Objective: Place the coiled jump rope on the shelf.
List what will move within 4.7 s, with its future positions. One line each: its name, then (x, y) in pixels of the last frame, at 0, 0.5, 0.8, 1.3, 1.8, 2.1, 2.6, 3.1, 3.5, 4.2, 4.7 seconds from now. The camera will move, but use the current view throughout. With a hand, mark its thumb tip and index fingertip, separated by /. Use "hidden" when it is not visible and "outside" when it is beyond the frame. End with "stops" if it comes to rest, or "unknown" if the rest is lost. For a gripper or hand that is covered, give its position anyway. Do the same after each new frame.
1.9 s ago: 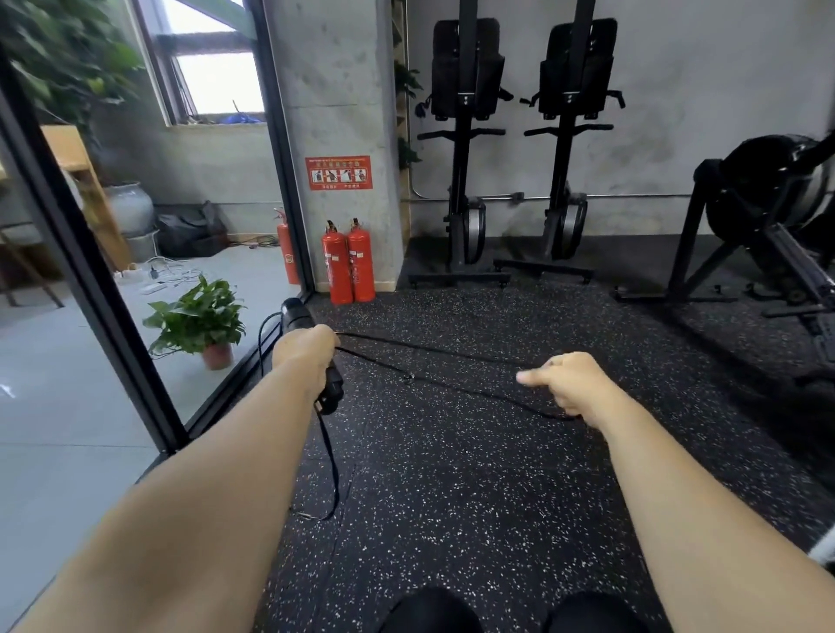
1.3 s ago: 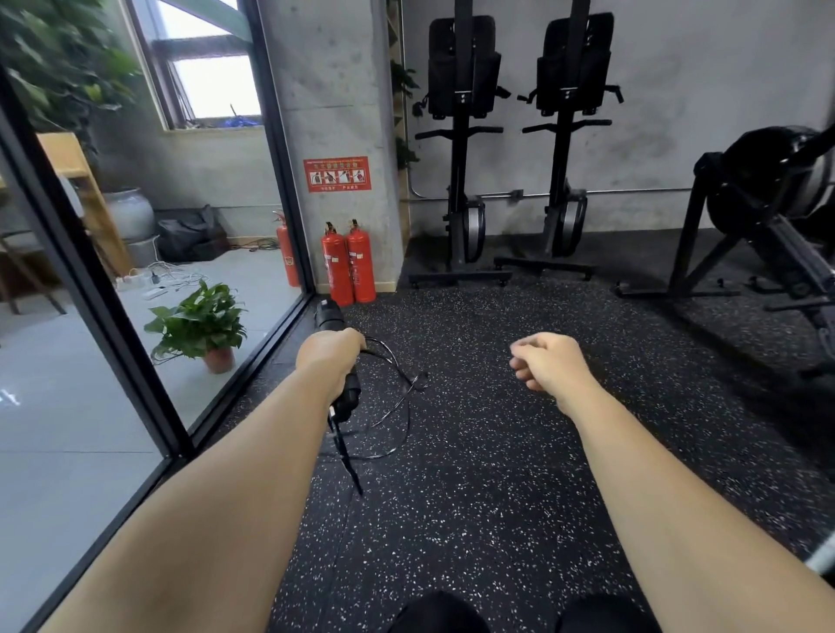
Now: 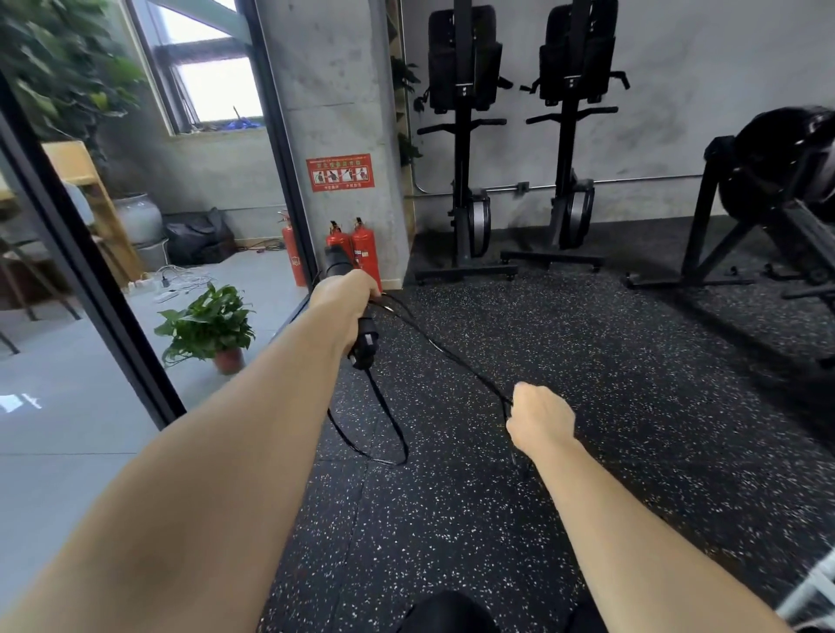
black jump rope: (357, 320) (373, 324) (395, 331) (398, 338) (380, 339) (385, 338) (373, 344) (371, 339) (404, 327) (436, 342) (422, 343)
left hand: (378, 298)/(370, 294) (400, 297)/(388, 300) (418, 312)/(414, 314) (425, 325)/(419, 327) (405, 325)/(398, 325) (410, 322)/(402, 325) (400, 334)/(393, 336) (402, 341)/(392, 337) (386, 326)/(400, 294) (442, 373)/(424, 331) (450, 377)/(425, 301)
right hand: (517, 414)/(522, 403) (497, 331)/(487, 311) (433, 326)/(427, 309) (462, 368)/(451, 361) (445, 372)/(434, 390) (453, 327)/(475, 372) (451, 345)/(457, 365) (487, 360)/(479, 358) (476, 326)/(466, 327) (454, 281)/(491, 327) (431, 254)/(478, 299)

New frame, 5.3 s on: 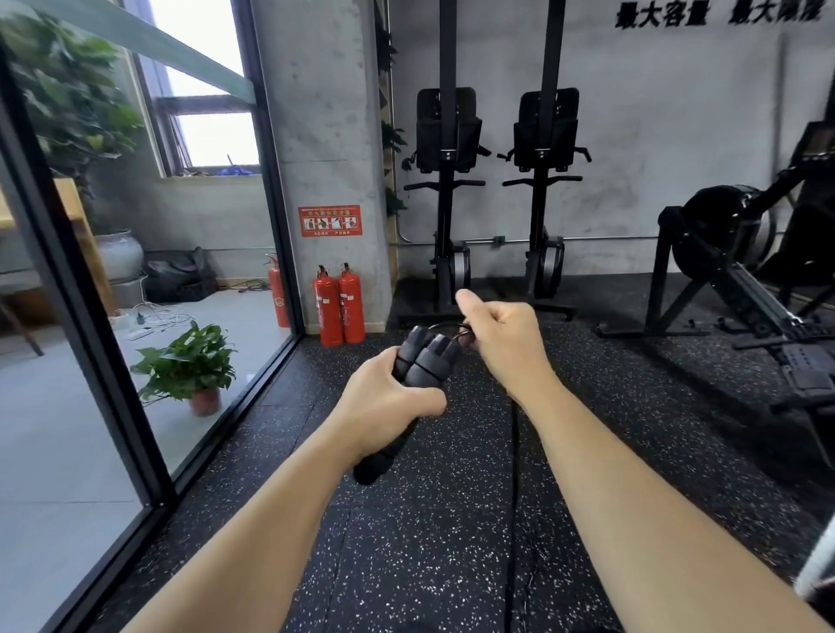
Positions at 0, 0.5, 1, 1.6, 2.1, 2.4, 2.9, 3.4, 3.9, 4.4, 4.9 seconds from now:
black jump rope: (415, 378) (418, 369) (360, 371) (353, 359) (400, 408) (428, 416) (392, 380) (390, 396) (396, 402) (439, 421) (383, 400)
left hand: (443, 406)/(423, 386) (448, 389)/(433, 374) (394, 373)/(376, 361) (411, 395)/(361, 358) (420, 445)/(386, 394) (441, 453)/(414, 407) (429, 397)/(401, 395) (423, 431)/(392, 412) (390, 422)/(376, 395) (449, 469)/(446, 403) (421, 429)/(387, 402)
right hand: (459, 290)/(477, 342) (424, 371)/(421, 369) (410, 379)/(428, 422) (439, 357)/(459, 395) (399, 305)/(447, 325) (411, 336)/(453, 357) (432, 382)/(426, 404) (418, 375)/(437, 421) (386, 343)/(429, 367) (413, 365)/(447, 391) (415, 399)/(426, 435)

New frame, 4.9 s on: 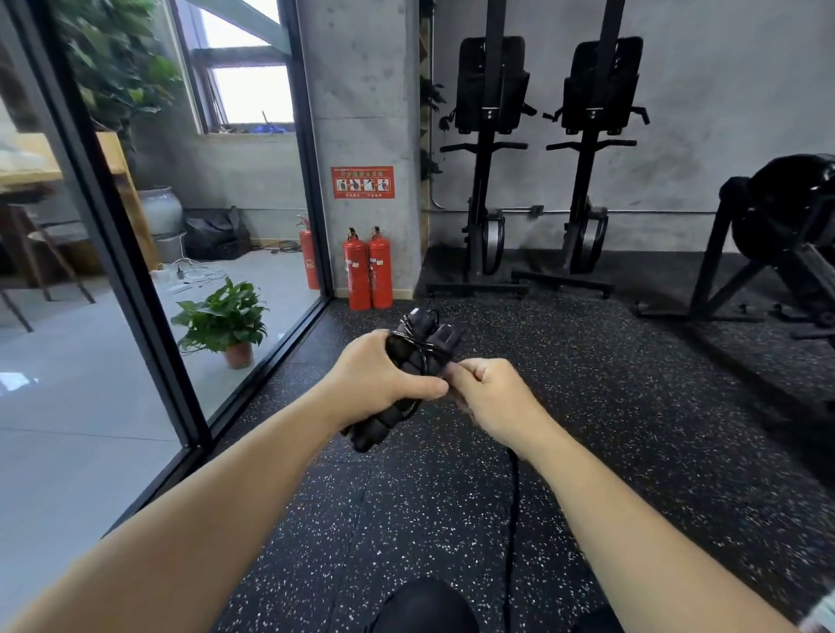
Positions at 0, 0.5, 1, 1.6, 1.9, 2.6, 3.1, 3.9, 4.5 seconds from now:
black jump rope: (411, 363) (393, 375) (425, 371) (491, 403) (468, 345) (409, 346) (473, 409) (501, 391) (435, 365)
left hand: (449, 395)/(415, 365) (440, 399)/(391, 381) (448, 407)/(418, 369) (493, 440)/(478, 389) (490, 391)/(450, 353) (433, 382)/(387, 371) (476, 431)/(450, 383) (504, 449)/(487, 391) (431, 410)/(409, 397)
right hand: (444, 365)/(454, 402) (453, 387)/(469, 396) (451, 375)/(460, 374) (452, 348)/(490, 361) (480, 361)/(489, 386) (456, 393)/(475, 418) (448, 312)/(499, 341) (489, 349)/(502, 368) (465, 387)/(496, 418)

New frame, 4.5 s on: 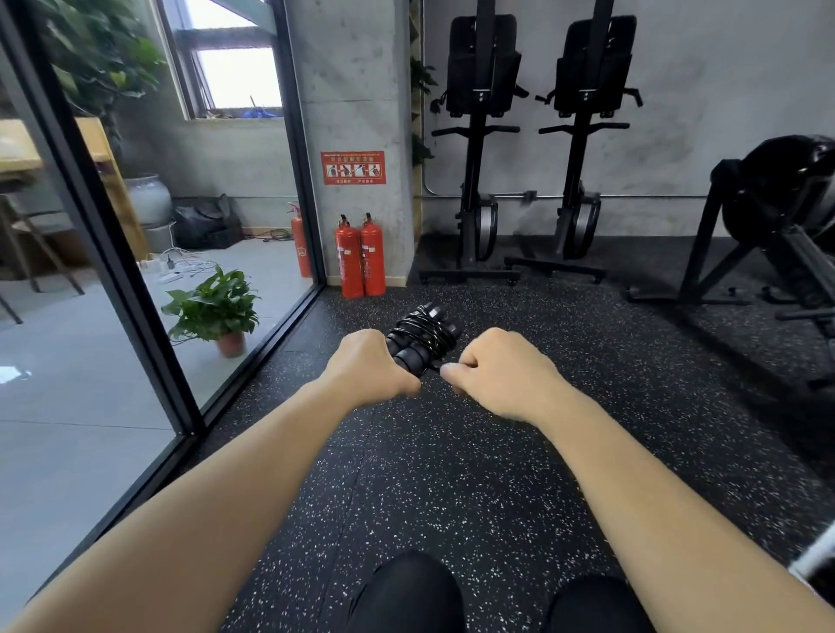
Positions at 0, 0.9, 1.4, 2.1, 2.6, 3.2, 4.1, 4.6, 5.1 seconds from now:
black jump rope: (416, 343) (492, 389) (471, 355) (466, 391) (441, 390) (499, 469) (468, 372) stops
left hand: (414, 388)/(391, 376) (452, 433)/(469, 384) (474, 407)/(453, 367) (481, 437)/(463, 415) (450, 424)/(432, 409) (480, 470)/(475, 452) (462, 408)/(478, 401) (470, 396)/(475, 386) (465, 396)/(471, 398)
right hand: (444, 364)/(474, 393) (468, 335)/(489, 376) (468, 380)/(451, 378) (465, 398)/(457, 406) (469, 414)/(494, 423) (482, 430)/(501, 430) (488, 397)/(475, 404) (496, 387)/(488, 398) (471, 399)/(475, 396)

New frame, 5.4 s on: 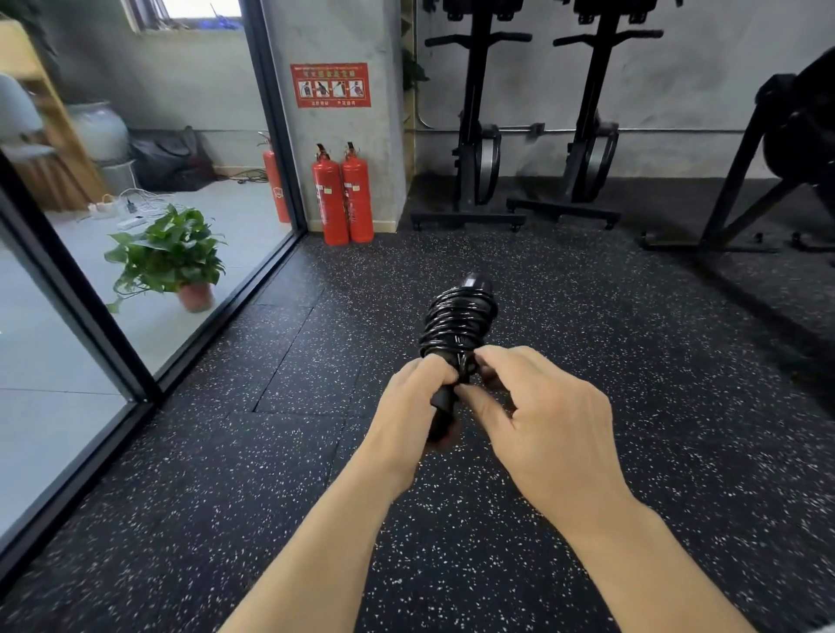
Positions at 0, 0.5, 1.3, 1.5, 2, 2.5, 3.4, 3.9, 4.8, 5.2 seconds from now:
black jump rope: (454, 337) (445, 331) (450, 338) (451, 344) (446, 351) (443, 358) (452, 367) (458, 371) (481, 359) (500, 339)
left hand: (457, 373)/(454, 386) (453, 354)/(471, 373) (446, 354)/(454, 384) (449, 366)/(456, 389) (439, 367)/(455, 396) (439, 378)/(453, 402) (457, 394)/(466, 412) (470, 398)/(476, 421) (494, 381)/(503, 402) (525, 396)/(495, 376)
right hand: (464, 382)/(475, 369) (451, 374)/(447, 343) (463, 367)/(468, 351) (465, 370)/(478, 366) (454, 376)/(462, 370) (448, 387)/(457, 388) (456, 396)/(468, 397) (462, 398)/(468, 389) (496, 373)/(492, 363) (523, 366)/(524, 359)

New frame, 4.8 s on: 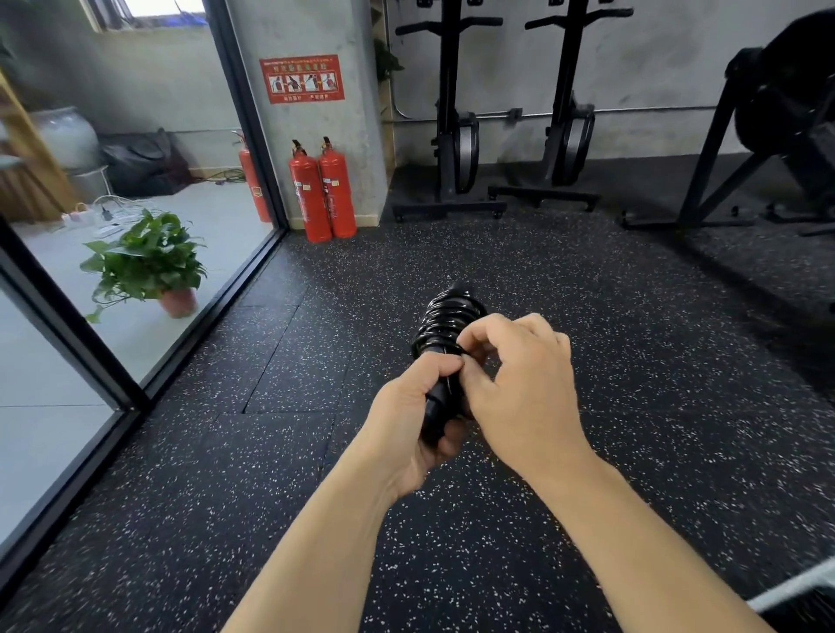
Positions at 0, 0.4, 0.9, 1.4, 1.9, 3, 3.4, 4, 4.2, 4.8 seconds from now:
black jump rope: (446, 342) (463, 321) (499, 335) (498, 336) (471, 331) (431, 349) (430, 364) (432, 367) (435, 360) (457, 376)
left hand: (461, 363)/(470, 383) (488, 375)/(462, 358) (510, 397)/(474, 332) (516, 400)/(470, 328) (489, 386)/(449, 327) (443, 365)/(450, 386) (439, 378)/(449, 402) (434, 358)/(459, 402) (433, 359)/(461, 398) (459, 366)/(478, 408)
right hand: (461, 355)/(456, 346) (486, 346)/(487, 339) (510, 383)/(527, 359) (516, 376)/(543, 366) (487, 369)/(517, 346) (458, 344)/(453, 338) (449, 352)/(451, 348) (454, 332)/(463, 340) (462, 316)/(469, 325) (501, 295)/(505, 319)

